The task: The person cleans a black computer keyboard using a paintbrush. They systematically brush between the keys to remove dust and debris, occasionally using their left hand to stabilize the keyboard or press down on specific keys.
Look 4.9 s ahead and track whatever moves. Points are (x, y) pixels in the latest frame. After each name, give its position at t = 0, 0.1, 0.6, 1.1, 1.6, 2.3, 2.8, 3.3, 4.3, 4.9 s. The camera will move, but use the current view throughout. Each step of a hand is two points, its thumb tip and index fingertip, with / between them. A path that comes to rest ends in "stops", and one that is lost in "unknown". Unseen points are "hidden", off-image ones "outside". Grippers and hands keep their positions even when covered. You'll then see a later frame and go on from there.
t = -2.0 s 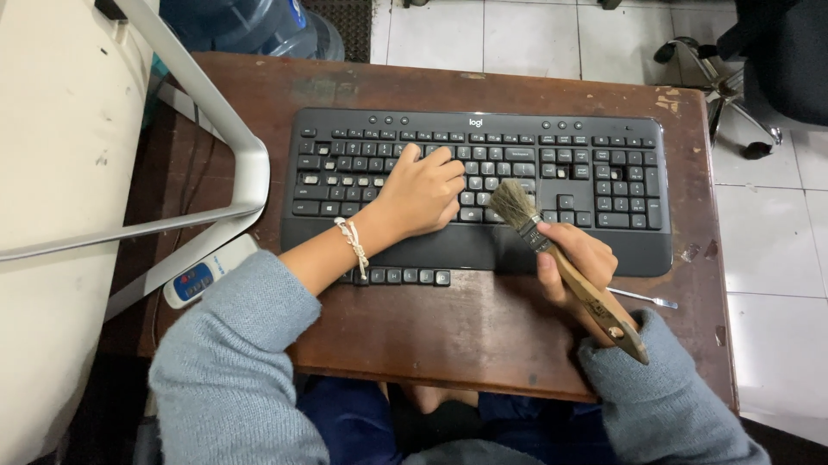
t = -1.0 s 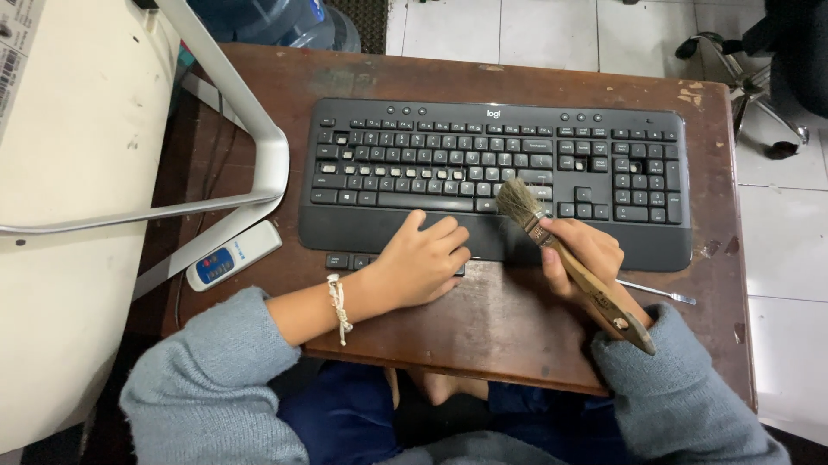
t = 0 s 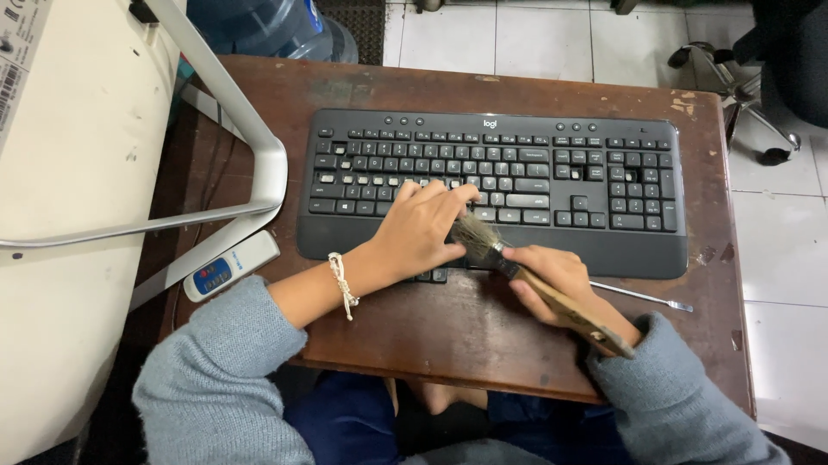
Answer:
wooden-handled paintbrush: (543, 287) (546, 276) (565, 277) (554, 268) (549, 290) (546, 275) (570, 255) stops
black keycap: (461, 227) (463, 224) (465, 208) (471, 212) (472, 207) (466, 206) (459, 178) stops
left hand: (458, 241)/(478, 191) (461, 235)/(476, 191) (464, 221)/(471, 195) (466, 218)/(479, 195) (467, 208)/(482, 188) (464, 219)/(472, 196) (449, 186)/(459, 170) (457, 187)/(459, 177) (457, 184)/(454, 181) (462, 206)/(456, 186)
right hand: (517, 277)/(504, 250) (521, 267)/(513, 236) (542, 275)/(541, 240) (529, 261)/(530, 230) (522, 283)/(519, 255) (517, 267)/(518, 242) (549, 240)/(554, 209) (551, 241)/(555, 212) (550, 244)/(553, 217) (548, 245)/(549, 218)

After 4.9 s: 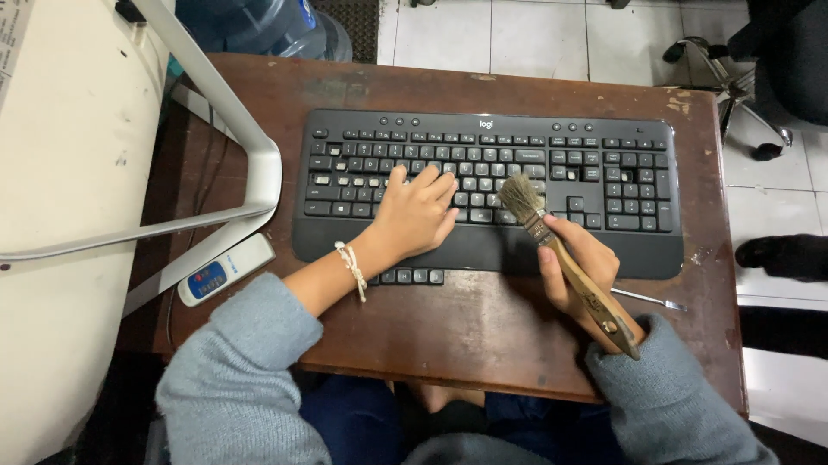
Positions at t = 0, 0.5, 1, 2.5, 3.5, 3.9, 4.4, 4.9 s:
wooden-handled paintbrush: (568, 265) (558, 257) (554, 259) (513, 259) (502, 271) (505, 266) (510, 254) (503, 266)
black keycap: (436, 276) (436, 276) (436, 276) (437, 201) (431, 207) (433, 205) (439, 200) (433, 187)
left hand: (458, 209)/(452, 188) (478, 293)/(497, 264) unknown
right hand: (544, 249)/(545, 221) (538, 241)/(540, 212) (529, 244)/(531, 213) (493, 249)/(488, 219) (479, 260)/(473, 229) (484, 259)/(478, 225) (492, 243)/(489, 211) (481, 254)/(477, 218)

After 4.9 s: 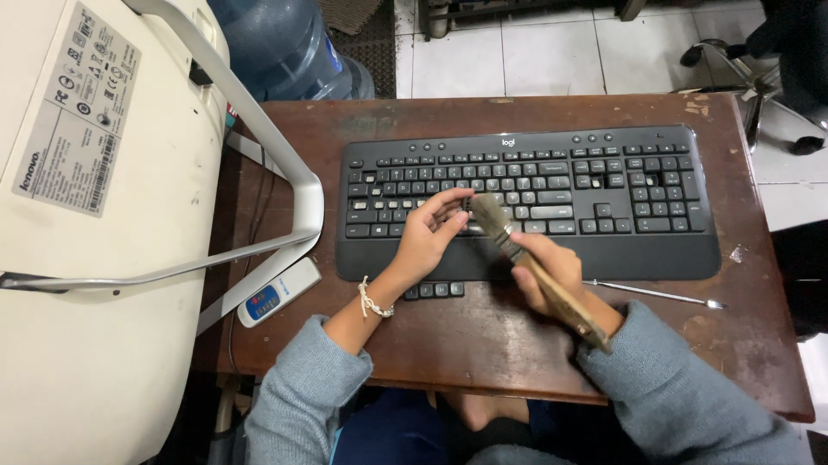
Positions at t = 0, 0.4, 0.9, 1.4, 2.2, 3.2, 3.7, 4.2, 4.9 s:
wooden-handled paintbrush: (540, 271) (541, 264) (552, 267) (556, 212) (537, 221) stops
black keycap: (466, 204) (470, 206) (467, 206) (474, 222) (464, 222) (464, 201) (465, 202) (466, 202) (476, 203)
left hand: (465, 212)/(471, 189) (464, 213)/(474, 187) (465, 216)/(470, 194) (478, 231)/(469, 193) (466, 227)/(463, 201) (369, 174)/(365, 164) (383, 183)/(381, 171) (399, 201)/(392, 172) (467, 300)/(459, 268)
right hand: (516, 262)/(510, 229) (523, 258)/(521, 226) (528, 258)/(520, 233) (545, 221)/(520, 206) (470, 222)/(467, 213) (468, 201)/(462, 201) (471, 201)/(468, 202) (468, 205)/(466, 207) (489, 205)/(476, 201)

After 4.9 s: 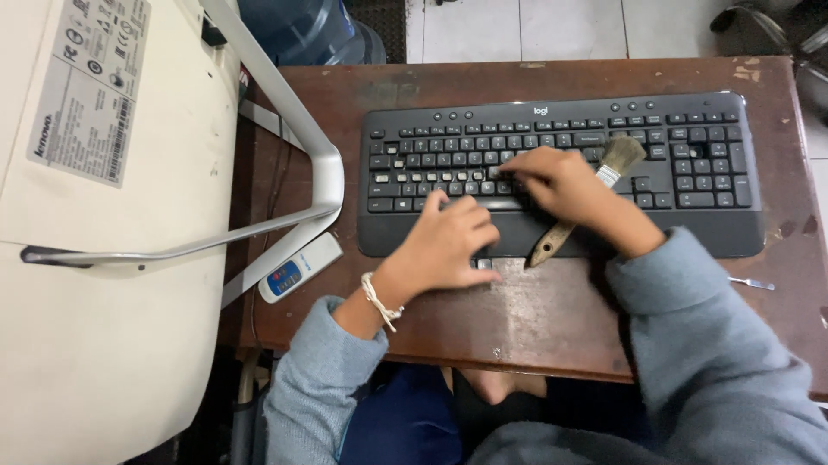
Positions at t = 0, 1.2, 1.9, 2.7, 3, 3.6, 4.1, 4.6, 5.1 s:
wooden-handled paintbrush: (586, 200) (583, 157) (554, 175) (568, 164) (568, 162) (571, 165) (551, 186) stops
black keycap: (484, 265) (454, 184) (457, 185) (460, 185) (461, 184) (464, 186) (454, 187) stops
left hand: (494, 275)/(487, 242) (459, 199)/(462, 160) (464, 203)/(459, 154) (461, 203)/(466, 166) (460, 200)/(465, 167) (462, 200)/(465, 175) (459, 200)/(460, 167) (459, 199)/(461, 164) (455, 194)/(464, 163)
right hand: (521, 176)/(507, 171) (532, 159)/(540, 148) (522, 173)/(507, 167) (545, 163)/(527, 151) (547, 164)/(528, 149) (545, 162)/(527, 148) (524, 177)/(508, 166) (522, 172)/(505, 163) (522, 178)/(504, 174)

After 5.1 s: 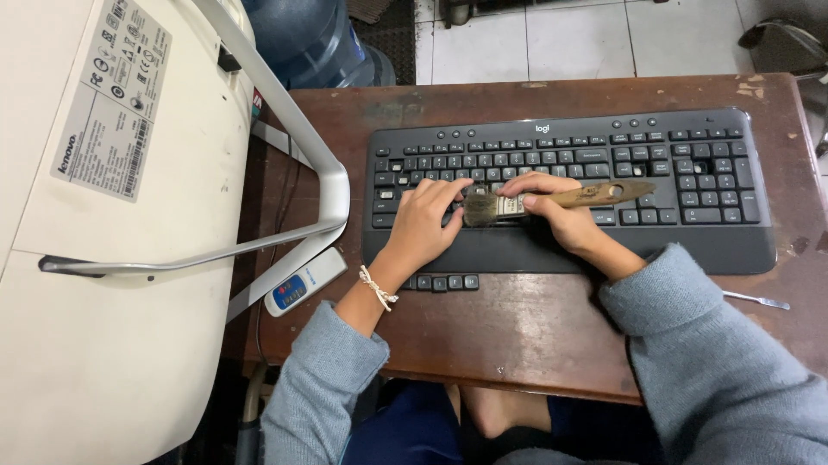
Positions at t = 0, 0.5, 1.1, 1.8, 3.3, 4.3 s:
wooden-handled paintbrush: (556, 201) (582, 183) (580, 184) (572, 192) (597, 176) (586, 177)
black keycap: (459, 203) (461, 193) (460, 190) (458, 189) (464, 191) (477, 190)
left hand: (459, 212)/(468, 182) (467, 198)/(465, 185) (459, 194)/(462, 191) (465, 196)/(464, 176) (464, 202)/(469, 179) (475, 195)/(482, 186)
right hand: (525, 197)/(507, 193) (555, 175)/(535, 170) (554, 170)/(538, 164) (542, 179)/(529, 171) (567, 165)/(552, 160) (556, 168)/(544, 162)

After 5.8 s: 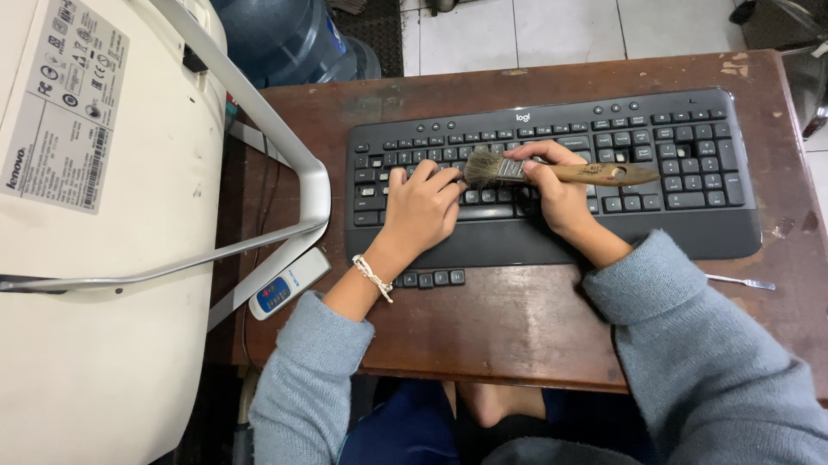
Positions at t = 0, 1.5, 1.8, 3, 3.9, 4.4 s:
wooden-handled paintbrush: (560, 172) (561, 174) (555, 193) (524, 184) (528, 178) (529, 176)
black keycap: (457, 276) (469, 261) (433, 185) (426, 188) (428, 185) (434, 185)
left hand: (456, 191)/(461, 191) (476, 266)/(471, 250) (444, 196)/(435, 179) stops
right hand: (528, 162)/(515, 158) (527, 164)/(516, 160) (526, 179)/(512, 174) (512, 171)/(491, 164) (524, 164)/(495, 156) (523, 167)/(495, 153)

